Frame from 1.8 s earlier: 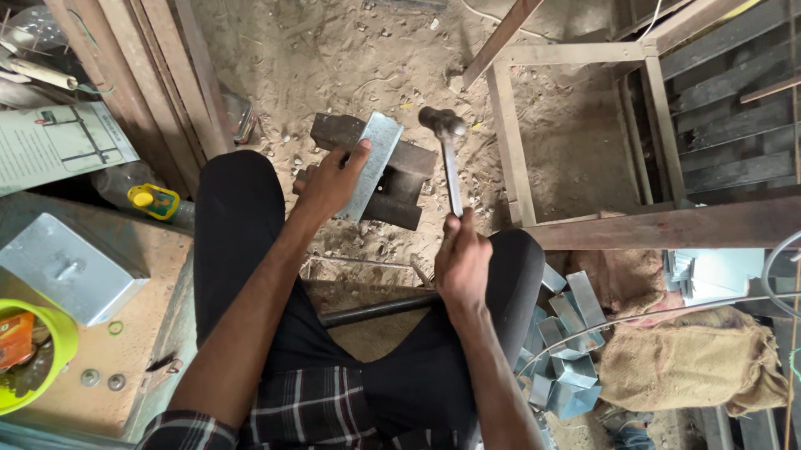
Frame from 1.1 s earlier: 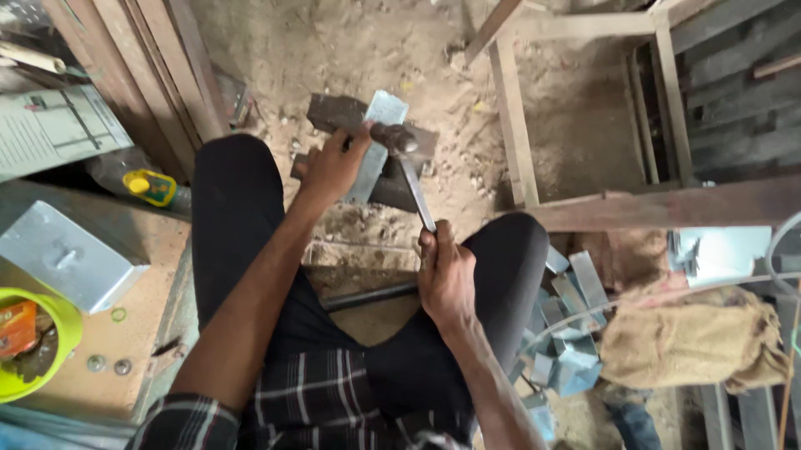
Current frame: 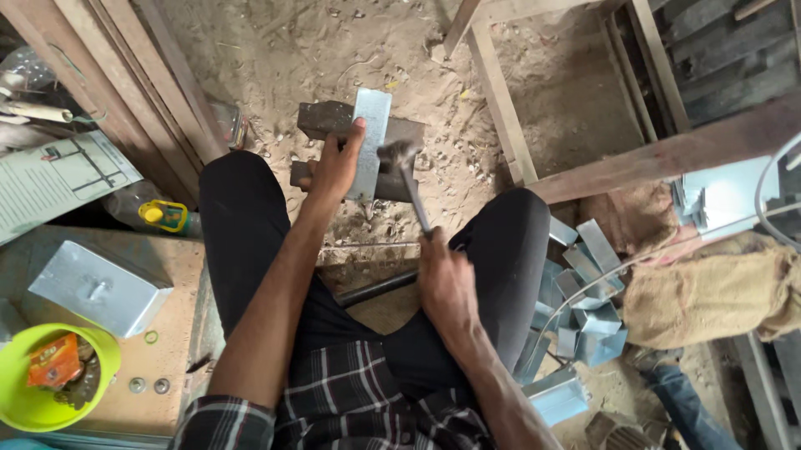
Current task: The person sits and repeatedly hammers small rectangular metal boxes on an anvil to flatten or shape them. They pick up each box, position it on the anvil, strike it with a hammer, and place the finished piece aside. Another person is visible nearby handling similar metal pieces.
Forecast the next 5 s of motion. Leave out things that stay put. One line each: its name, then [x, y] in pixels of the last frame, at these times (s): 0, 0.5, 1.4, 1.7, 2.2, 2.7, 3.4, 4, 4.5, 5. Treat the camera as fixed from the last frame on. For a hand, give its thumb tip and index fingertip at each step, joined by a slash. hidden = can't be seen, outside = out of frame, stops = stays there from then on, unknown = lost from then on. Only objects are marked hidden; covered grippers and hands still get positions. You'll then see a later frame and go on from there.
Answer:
ball-peen hammer: [414, 198] [452, 197] [489, 256] [532, 250] [501, 181] [478, 132] [471, 141] [464, 141] [454, 143] [444, 139]
left hand: [360, 124]/[344, 132] [360, 127]/[346, 136] [361, 150]/[338, 142] [347, 142]/[333, 120] [323, 138]/[308, 122] [372, 306]/[371, 264] [385, 291]/[386, 261] [395, 288]/[396, 268] [389, 267]/[387, 258] [381, 249]/[380, 240]
right hand: [422, 244]/[432, 244] [451, 256]/[462, 234] [481, 307]/[470, 322] [536, 322]/[496, 323] [411, 226]/[404, 216] [473, 192]/[453, 195] [469, 197]/[453, 199] [462, 201]/[445, 201] [448, 203]/[444, 195] [447, 193]/[434, 196]

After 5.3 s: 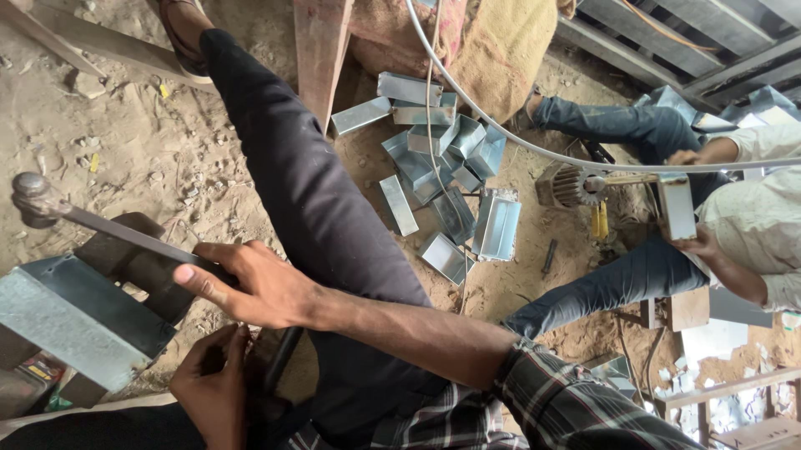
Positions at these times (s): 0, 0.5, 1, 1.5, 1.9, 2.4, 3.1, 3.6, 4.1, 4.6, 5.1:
ball-peen hammer: [119, 233] [78, 272] [90, 233] [137, 233] [141, 233] [129, 246] [97, 281] [126, 198] [135, 190] [122, 200] [136, 187]
short piece of string: hidden hidden hidden hidden hidden [172, 344] [69, 414] [135, 323] [157, 297] [160, 303] [195, 308]
left hand: [242, 333]/[233, 327] [229, 332]/[217, 324] [241, 327]/[233, 319] [227, 316]/[232, 310] [194, 329]/[193, 329] [154, 358]/[154, 364] [104, 393]/[106, 378] [191, 335]/[193, 330] [222, 320]/[219, 311] [239, 315]/[227, 309] [242, 320]/[224, 323]
right hand: [183, 275]/[193, 264] [172, 297]/[168, 302] [165, 278]/[164, 281] [176, 298]/[205, 280] [201, 310]/[208, 281] [198, 324]/[198, 289] [189, 348]/[187, 311] [179, 296]/[202, 269] [183, 281]/[203, 260] [185, 288]/[200, 262] [180, 294]/[202, 258]

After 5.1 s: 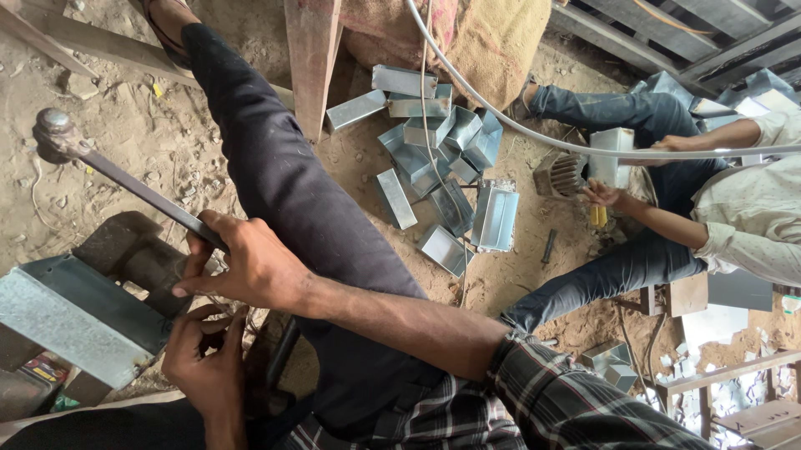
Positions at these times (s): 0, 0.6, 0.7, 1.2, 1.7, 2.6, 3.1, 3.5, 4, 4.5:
ball-peen hammer: [131, 184] [135, 182] [135, 180] [134, 179] [131, 188] [113, 227] [83, 313] [110, 258] [140, 243] [173, 220]
short piece of string: [195, 304] [211, 297] [213, 295] [207, 281] [191, 293] [159, 318] [188, 313] [210, 309] hidden hidden
left hand: [243, 315]/[225, 319] [236, 311]/[229, 304] [234, 311]/[230, 300] [219, 308]/[229, 295] [245, 311]/[233, 312] [203, 329]/[200, 349] [210, 310]/[203, 304] [186, 339]/[176, 338] [202, 309]/[203, 293] [191, 311]/[192, 306]
right hand: [179, 289]/[200, 253] [181, 281]/[202, 252] [183, 278]/[203, 253] [192, 256]/[202, 248] [179, 287]/[199, 254] [185, 269]/[192, 273] [169, 358]/[175, 338] [201, 342]/[209, 302] [216, 311]/[213, 275] [213, 314]/[218, 272]

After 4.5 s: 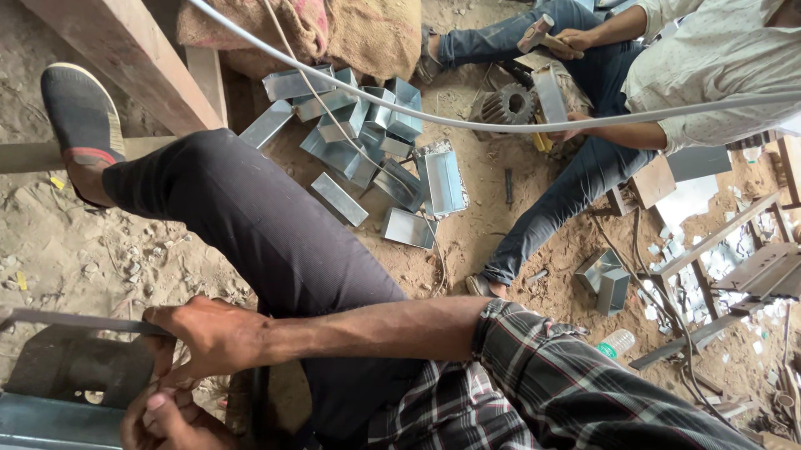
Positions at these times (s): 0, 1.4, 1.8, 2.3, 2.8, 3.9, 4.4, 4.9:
ball-peen hammer: [81, 321] [66, 343] [66, 348] [71, 338] [95, 309] [125, 303] [40, 346] [49, 325]
rectangular sheet-metal box: [56, 425] [56, 425] [56, 425] [56, 425] [56, 425] [67, 394] [68, 374] [70, 370]
left hand: [150, 395]/[153, 388] [177, 377]/[160, 387] [177, 377]/[173, 392] [172, 376]/[173, 369] [195, 371]/[164, 383] [78, 389]/[13, 427] [87, 389]/outside [72, 391]/[10, 419]
right hand: [163, 394]/[155, 350] [164, 377]/[153, 346] [160, 379]/[150, 352] [171, 379]/[159, 349] [192, 371]/[177, 327] [173, 313]/[149, 288] [152, 322]/[58, 339] [127, 307]/[52, 317]

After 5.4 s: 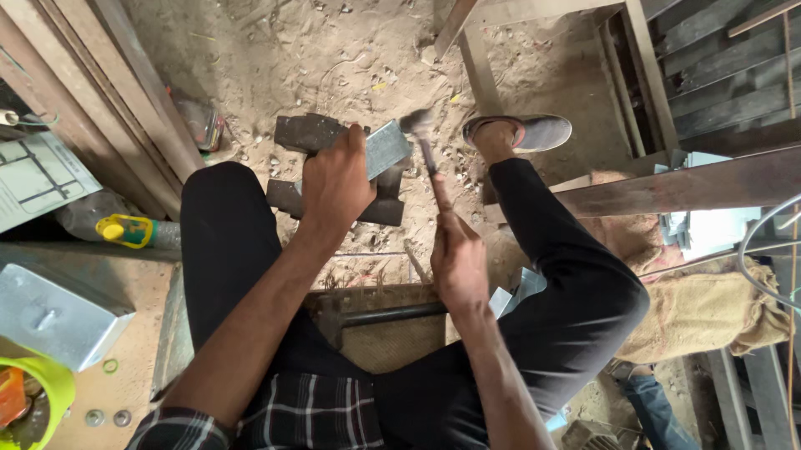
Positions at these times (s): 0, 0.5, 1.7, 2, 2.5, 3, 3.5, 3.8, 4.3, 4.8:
ball-peen hammer: [431, 166] [431, 178] [478, 191] [437, 197] [433, 218] [439, 188] [426, 192] [428, 197] [416, 196] [425, 189]
rectangular sheet-metal box: [369, 157] [372, 156] [339, 157] [337, 152] [342, 153] [342, 154] [342, 156] [277, 127] [269, 101] [273, 102]
left hand: [362, 172]/[354, 135] [364, 175]/[354, 135] [339, 138]/[307, 139] [333, 127]/[312, 124] [336, 131]/[316, 117] [336, 133]/[320, 115] [334, 135]/[324, 123] [251, 113]/[264, 95] [260, 67]/[264, 60] [266, 65]/[268, 54]
right hand: [449, 220]/[446, 177] [448, 235]/[454, 193] [471, 234]/[487, 209] [447, 237]/[440, 240] [441, 262]/[437, 263] [438, 238]/[442, 226] [429, 233]/[428, 230] [434, 235]/[429, 237] [427, 233]/[422, 236] [434, 228]/[426, 232]

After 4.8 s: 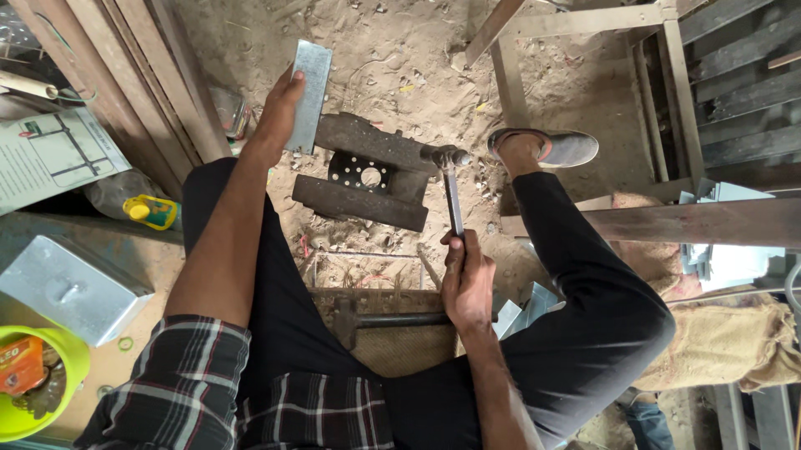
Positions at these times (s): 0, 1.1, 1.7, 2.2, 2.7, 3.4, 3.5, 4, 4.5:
ball-peen hammer: [452, 198] [456, 200] [379, 172] [341, 161] [350, 148] [418, 173] [449, 189] [476, 195] [469, 197]
rectangular sheet-metal box: [308, 98] [275, 84] [308, 89] [309, 88] [307, 89] [236, 71] [222, 62] [339, 159] [343, 158]
left hand: [306, 61]/[307, 50] [260, 49]/[266, 38] [306, 52]/[307, 50] [307, 48]/[303, 40] [294, 40]/[307, 49] [212, 27]/[220, 27] [197, 36]/[220, 35] [286, 127]/[369, 128] [296, 136]/[348, 131]
right hand: [458, 238]/[448, 241] [463, 241]/[454, 243] [400, 216]/[397, 175] [366, 209]/[353, 163] [375, 200]/[359, 152] [444, 224]/[437, 182] [466, 234]/[464, 196] [478, 230]/[485, 198] [469, 230]/[480, 199]

